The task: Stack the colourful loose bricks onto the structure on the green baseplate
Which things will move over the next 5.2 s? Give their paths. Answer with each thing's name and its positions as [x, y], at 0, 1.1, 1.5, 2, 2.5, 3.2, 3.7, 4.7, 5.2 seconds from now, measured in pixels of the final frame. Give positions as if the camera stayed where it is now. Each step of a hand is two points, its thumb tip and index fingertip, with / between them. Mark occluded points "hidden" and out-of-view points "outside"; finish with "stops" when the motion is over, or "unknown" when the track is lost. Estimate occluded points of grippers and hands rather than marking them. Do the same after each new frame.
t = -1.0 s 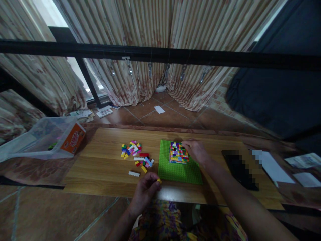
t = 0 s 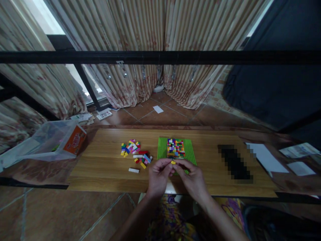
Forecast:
long light blue brick: [147, 159] hidden hidden hidden hidden [146, 160] [151, 161] [156, 170] hidden
left hand: [174, 164]/[172, 162] [165, 150]/[167, 145] [179, 139]/[181, 140] [178, 140]/[180, 141] [167, 137]/[168, 134] [137, 173]/[135, 163] [138, 170]/[140, 166] [147, 167]/[150, 167] [147, 169]/[147, 177]
right hand: [174, 166]/[172, 162] [180, 141]/[178, 142] [180, 141]/[178, 142] [180, 142]/[179, 141] [193, 153]/[191, 152] [149, 164]/[148, 162] [153, 163]/[152, 162] [158, 173]/[154, 171] [150, 173]/[144, 166]

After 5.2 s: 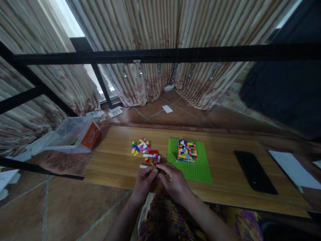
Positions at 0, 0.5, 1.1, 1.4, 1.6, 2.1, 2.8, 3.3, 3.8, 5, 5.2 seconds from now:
small black brick: hidden [173, 173] [197, 184] [212, 189] [213, 176] hidden hidden hidden hidden hidden hidden
left hand: [159, 169]/[158, 177] [175, 172]/[173, 181] [198, 187]/[194, 183] [219, 197]/[211, 194] [214, 178]/[208, 179] [189, 136]/[191, 135] [192, 139]/[193, 138] [193, 142]/[194, 139] [194, 142]/[194, 140] [138, 154]/[138, 150] [138, 156]/[138, 151]
right hand: [162, 173]/[155, 166] [173, 177]/[173, 175] [199, 189]/[199, 184] [215, 197]/[209, 187] [217, 178]/[211, 172] [198, 139]/[192, 139] [196, 141]/[189, 141] [195, 139]/[191, 140] [194, 139]/[191, 141] [199, 177]/[196, 177] [199, 179]/[196, 179]

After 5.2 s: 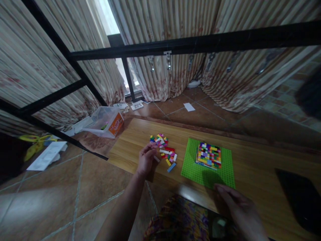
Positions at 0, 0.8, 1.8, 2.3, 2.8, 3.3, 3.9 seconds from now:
small yellow square brick: hidden hidden [218, 180] [220, 162] [221, 149] hidden hidden
left hand: [155, 149]/[154, 145] [153, 148]/[155, 147] [223, 172]/[218, 177] [230, 171]/[227, 171] [205, 139]/[206, 138] [218, 145]/[219, 146] [219, 147]/[219, 149]
right hand: [219, 188]/[215, 187] [212, 187]/[208, 187] [220, 186]/[215, 178] [226, 177]/[220, 171] [224, 149]/[222, 149] [219, 149]/[219, 148] [219, 149]/[220, 148]

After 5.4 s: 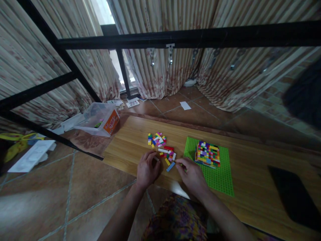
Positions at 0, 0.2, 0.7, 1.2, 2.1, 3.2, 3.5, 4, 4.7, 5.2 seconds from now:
small white brick: hidden hidden [169, 153] [170, 152] [192, 167] [198, 143] [200, 143] [199, 143] [212, 155] [213, 164]
small pink brick: hidden hidden hidden [173, 152] [188, 167] [197, 150] [199, 146] [203, 151] [211, 159] [212, 168]
left hand: [158, 162]/[159, 154] [158, 163]/[159, 155] [157, 163]/[160, 156] [163, 163]/[161, 154] [195, 171]/[194, 172] [202, 145]/[202, 146] [203, 145]/[203, 148] [202, 145]/[201, 147] [214, 159]/[214, 160] [215, 165]/[212, 168]
right hand: [178, 164]/[174, 164] [175, 154]/[173, 155] [171, 154]/[171, 154] [173, 154]/[172, 151] [196, 169]/[193, 172] [222, 146]/[217, 146] [221, 146]/[217, 147] [223, 147]/[219, 146] [217, 159]/[213, 157] [215, 166]/[212, 168]

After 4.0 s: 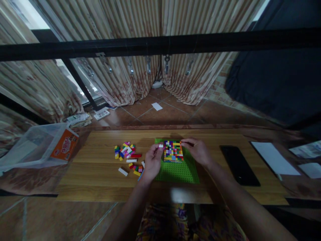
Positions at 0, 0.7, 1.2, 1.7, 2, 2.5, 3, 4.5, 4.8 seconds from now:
small white brick: [161, 146] [170, 156] [173, 164] [163, 159] [161, 160] [163, 162] [163, 162] hidden hidden
small pink brick: [164, 153] [169, 160] [173, 168] [164, 164] hidden hidden hidden [160, 167] [160, 169]
left hand: [163, 147]/[164, 149] [172, 160]/[173, 160] [174, 165]/[174, 168] [164, 160]/[164, 164] [161, 161]/[162, 164] [163, 165]/[163, 166] stops
right hand: [183, 143]/[181, 142] [173, 160]/[171, 158] [174, 166]/[173, 168] [183, 155]/[182, 155] [183, 145]/[183, 146] [180, 145]/[182, 143] [180, 145]/[180, 143] [162, 166]/[162, 170] [181, 152]/[181, 152]

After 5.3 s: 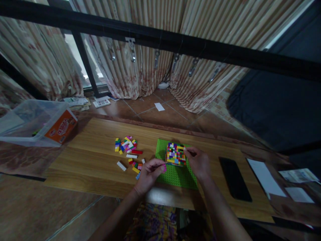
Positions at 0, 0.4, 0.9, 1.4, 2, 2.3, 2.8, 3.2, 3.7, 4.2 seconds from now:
small pink brick: [164, 169] [164, 169] [164, 169] [153, 166] hidden hidden hidden hidden hidden hidden
left hand: [166, 167]/[166, 167] [166, 168]/[166, 167] [166, 168]/[166, 167] [156, 165]/[155, 163] [119, 174]/[122, 171] [120, 173]/[125, 167] [136, 179]/[129, 163] [123, 176]/[122, 162] [127, 178]/[127, 164] [130, 177]/[129, 167]
right hand: [185, 150]/[184, 151] [184, 150]/[185, 150] [182, 151]/[183, 146] [187, 151]/[188, 147] [146, 176]/[141, 171] [142, 171]/[139, 168] [140, 167]/[140, 166] [144, 162]/[142, 161] [142, 170]/[138, 166] [141, 165]/[139, 167]

